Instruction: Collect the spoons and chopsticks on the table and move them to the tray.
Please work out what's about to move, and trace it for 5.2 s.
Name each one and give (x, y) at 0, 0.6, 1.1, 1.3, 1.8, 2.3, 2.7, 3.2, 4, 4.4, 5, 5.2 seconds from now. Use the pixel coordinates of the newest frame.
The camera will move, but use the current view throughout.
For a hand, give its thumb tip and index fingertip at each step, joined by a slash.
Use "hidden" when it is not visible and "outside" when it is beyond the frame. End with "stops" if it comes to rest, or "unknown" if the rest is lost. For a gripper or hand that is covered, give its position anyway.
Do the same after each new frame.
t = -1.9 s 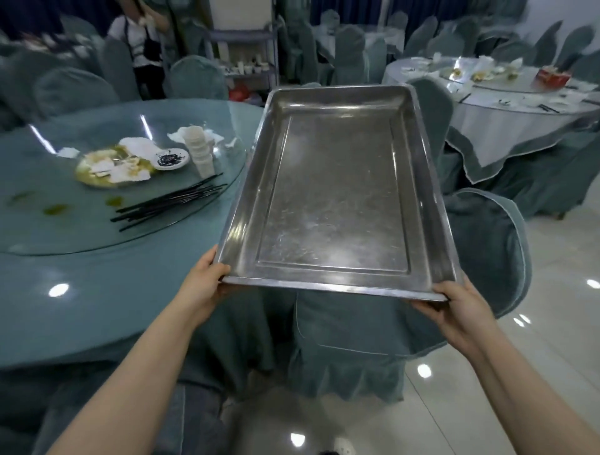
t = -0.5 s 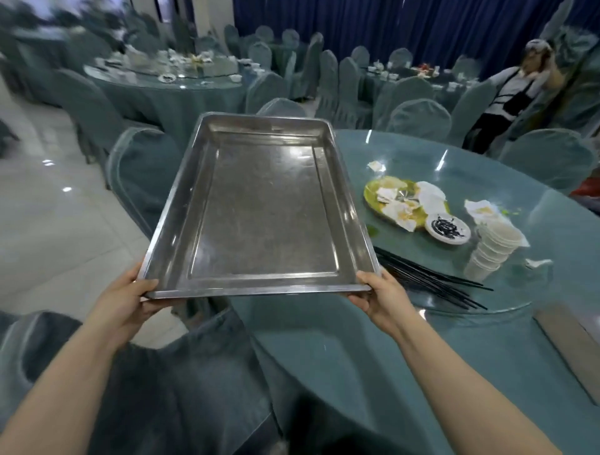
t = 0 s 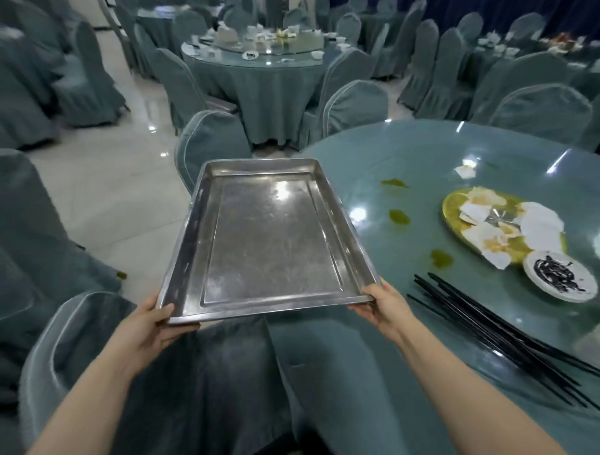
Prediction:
steel tray: (267, 239) (276, 245) (283, 258) (286, 262) (282, 257) stops
bunch of black chopsticks: (506, 338) (506, 338) (506, 338) (506, 338) (506, 338) (506, 338) (506, 338) (482, 337) (458, 356) (458, 348) (314, 324) (298, 338)
left hand: (175, 309)/(182, 287) (195, 316)/(200, 299) (209, 324)/(221, 326) (212, 329)/(224, 330) (247, 300)/(242, 286) (352, 296)/(350, 284) (403, 286)/(404, 282) (426, 293)/(432, 288) (455, 339)/(455, 323) (429, 337)/(440, 328) (294, 309)/(297, 295) (275, 319)/(275, 307)
right hand: (360, 292)/(358, 283) (358, 288)/(356, 281) (367, 315)/(367, 315) (375, 321)/(378, 320) (406, 353)/(410, 346) (500, 377)/(519, 359) (495, 352)/(512, 316) (503, 348)/(498, 331) (494, 360)/(496, 345) (484, 347)/(491, 338) (334, 296)/(325, 291) (315, 309)/(304, 301)

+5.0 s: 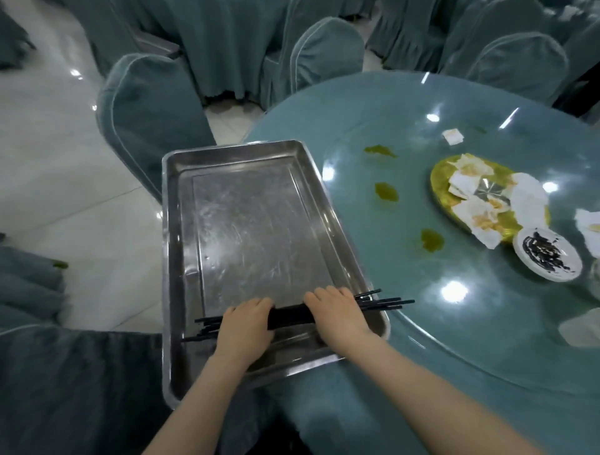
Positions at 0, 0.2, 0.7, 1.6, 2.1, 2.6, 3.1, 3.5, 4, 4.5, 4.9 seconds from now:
bunch of black chopsticks: (292, 315) (271, 329) (278, 338) (263, 339) (277, 341) stops
stack of white cups: (583, 328) (583, 328) (583, 328) (583, 328) (583, 328) (583, 328) (579, 312) (578, 307) (550, 276) (469, 254) (365, 229)
bunch of white spoons: outside outside outside outside outside outside outside outside outside outside (523, 298)
stack of white bowls with dark sauce: outside outside outside outside outside outside outside outside outside outside (490, 260)
left hand: (273, 322)/(275, 305) (250, 336)/(250, 320) (274, 333)/(266, 315) (318, 315)/(320, 301) (417, 309)/(421, 298) (526, 327)/(531, 308) (589, 345)/(576, 298) (589, 339)/(587, 313) (569, 314)/(557, 290) (482, 292)/(478, 265) (379, 267)/(374, 243)
right hand: (320, 304)/(309, 298) (298, 319)/(283, 309) (293, 342)/(287, 314) (364, 338)/(353, 308) (487, 341)/(484, 314) outside outside outside outside (598, 295)/(599, 300) (492, 281)/(494, 287)

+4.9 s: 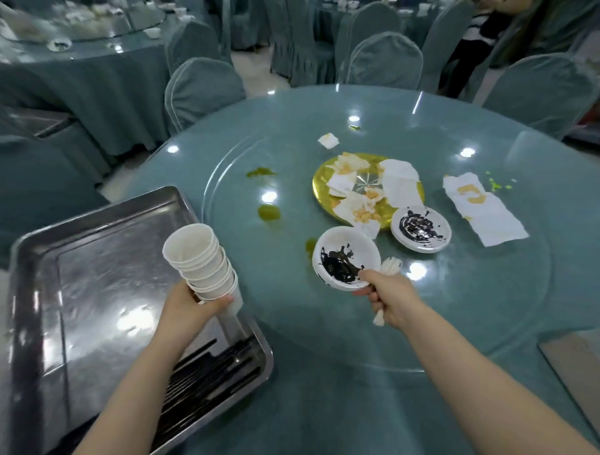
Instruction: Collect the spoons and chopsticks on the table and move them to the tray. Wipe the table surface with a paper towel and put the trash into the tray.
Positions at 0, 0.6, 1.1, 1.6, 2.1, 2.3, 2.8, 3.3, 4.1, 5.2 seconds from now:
stack of white cups: (204, 267) (184, 279) (187, 269) stops
bunch of white spoons: (386, 284) (312, 280) (290, 288) (234, 327) (226, 325) (225, 326) (218, 347) stops
stack of white bowls with dark sauce: (346, 257) (270, 259) (244, 272) (179, 324) (166, 324) stops
stack of white saucers with dark sauce: (421, 229) (421, 229) (421, 229) (421, 229) (421, 229) (421, 229) (421, 229) (421, 229) (421, 229) (352, 260)
left hand: (232, 301)/(222, 278) (194, 281)/(188, 287) (181, 283)/(177, 291) (132, 371)/(138, 366) (100, 380)/(101, 374) (106, 373)/(108, 367) (116, 336)/(129, 323) (231, 292)/(242, 287) (325, 315)/(328, 295) (283, 313)/(285, 289)
right hand: (358, 276)/(361, 282) (285, 275)/(288, 282) (263, 285)/(266, 293) (201, 329)/(207, 337) (203, 328)/(209, 330) (220, 339)/(220, 336) (243, 319)/(244, 315) (385, 307)/(384, 298) (400, 325)/(410, 299) (375, 270)/(381, 268)

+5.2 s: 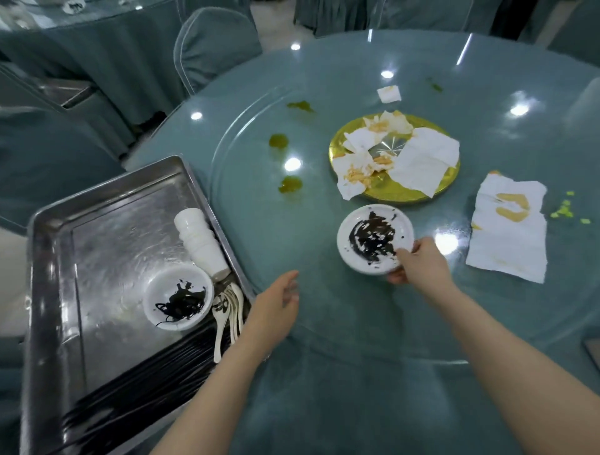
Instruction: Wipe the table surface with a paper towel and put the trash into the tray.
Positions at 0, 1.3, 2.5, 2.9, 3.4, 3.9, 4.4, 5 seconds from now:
stack of white saucers with dark sauce: (375, 239) (153, 212) (170, 211) stops
long napkin with an orange ring stain: (509, 227) (509, 227) (509, 227) (509, 227) (445, 251) (389, 258) (389, 171) (372, 173)
large white napkin: (424, 161) (424, 161) (424, 161) (424, 161) (424, 161) (424, 161) (398, 171) (372, 181)
glass turntable with a gold center: (392, 151) (349, 146) (366, 145) (373, 145) (384, 142) (390, 145) (388, 146) (391, 141)
left hand: (293, 296)/(297, 270) (132, 227)/(133, 221) (206, 222)/(216, 216) (259, 240)/(267, 234) (299, 264)/(303, 243) (300, 261)/(293, 230) (303, 208)/(296, 183) (311, 173)/(309, 153)
right hand: (400, 253)/(408, 251) (319, 265)/(324, 244) (393, 300)/(419, 275) (383, 303)/(393, 272) (398, 278)/(399, 256) (406, 240)/(412, 257) (428, 163)/(430, 160) (384, 174)/(377, 171)

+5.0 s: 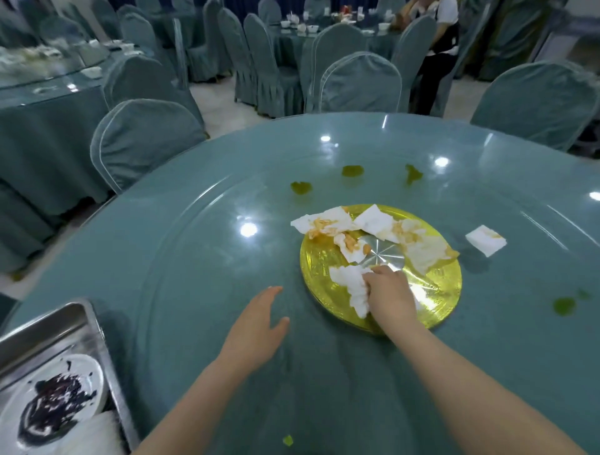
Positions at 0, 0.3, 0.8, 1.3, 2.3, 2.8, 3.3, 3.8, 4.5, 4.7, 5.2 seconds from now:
long napkin with an orange ring stain: (356, 284) (382, 270) (403, 268) (409, 344) (446, 385) (430, 335) (401, 258) (411, 258) (405, 294) (397, 308) (138, 428)
large white napkin: (361, 298) (382, 284) (406, 280) hidden hidden hidden hidden hidden hidden hidden hidden
yellow-stained napkin: (422, 244) (422, 244) (452, 265) (420, 316) (470, 343) (454, 309) hidden hidden hidden hidden hidden
small square napkin: (486, 240) (486, 240) (486, 240) (486, 240) outside hidden hidden hidden hidden hidden hidden
crumpled orange-stained napkin: (322, 223) (322, 223) (322, 223) (322, 223) (322, 223) (322, 223) (442, 227) (459, 233) (449, 280) (435, 301) (101, 418)
left hand: (285, 313)/(277, 281) (300, 316)/(294, 284) (320, 305)/(317, 274) (360, 346)/(347, 308) (330, 302)/(318, 283) (363, 327)/(336, 282) (341, 300)/(322, 255) (324, 266)/(311, 233) (308, 300)/(307, 264) (272, 334)/(276, 290) outside/(23, 440)
right hand: (377, 293)/(366, 288) (402, 278)/(389, 271) (423, 276)/(412, 264) (429, 339)/(397, 324) (468, 403)/(454, 377) (458, 350)/(440, 333) (410, 255)/(403, 241) (397, 261)/(412, 234) (415, 293)/(408, 284) (406, 307)/(396, 297) (181, 395)/(170, 390)

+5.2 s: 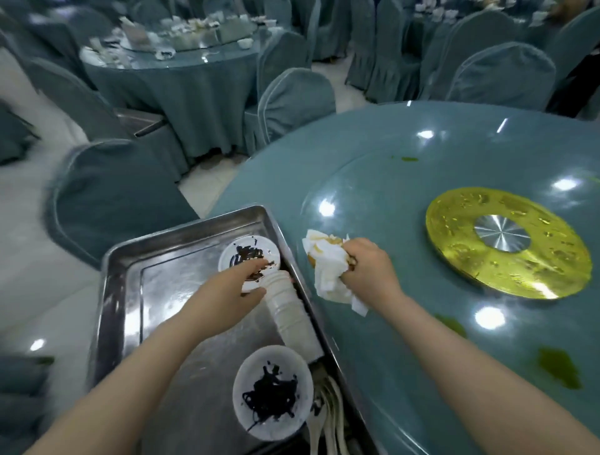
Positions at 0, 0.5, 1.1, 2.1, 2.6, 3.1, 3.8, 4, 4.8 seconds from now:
long napkin with an orange ring stain: (333, 269) (195, 331) (194, 350) hidden hidden hidden hidden hidden hidden
crumpled orange-stained napkin: (328, 249) (200, 300) (203, 316) hidden hidden hidden hidden hidden hidden
left hand: (265, 286)/(269, 255) (172, 328)/(169, 297) (192, 305)/(196, 273) outside outside outside outside outside outside/(576, 370)
right hand: (345, 268)/(339, 263) (220, 327)/(199, 300) (252, 305)/(254, 272) outside outside unknown

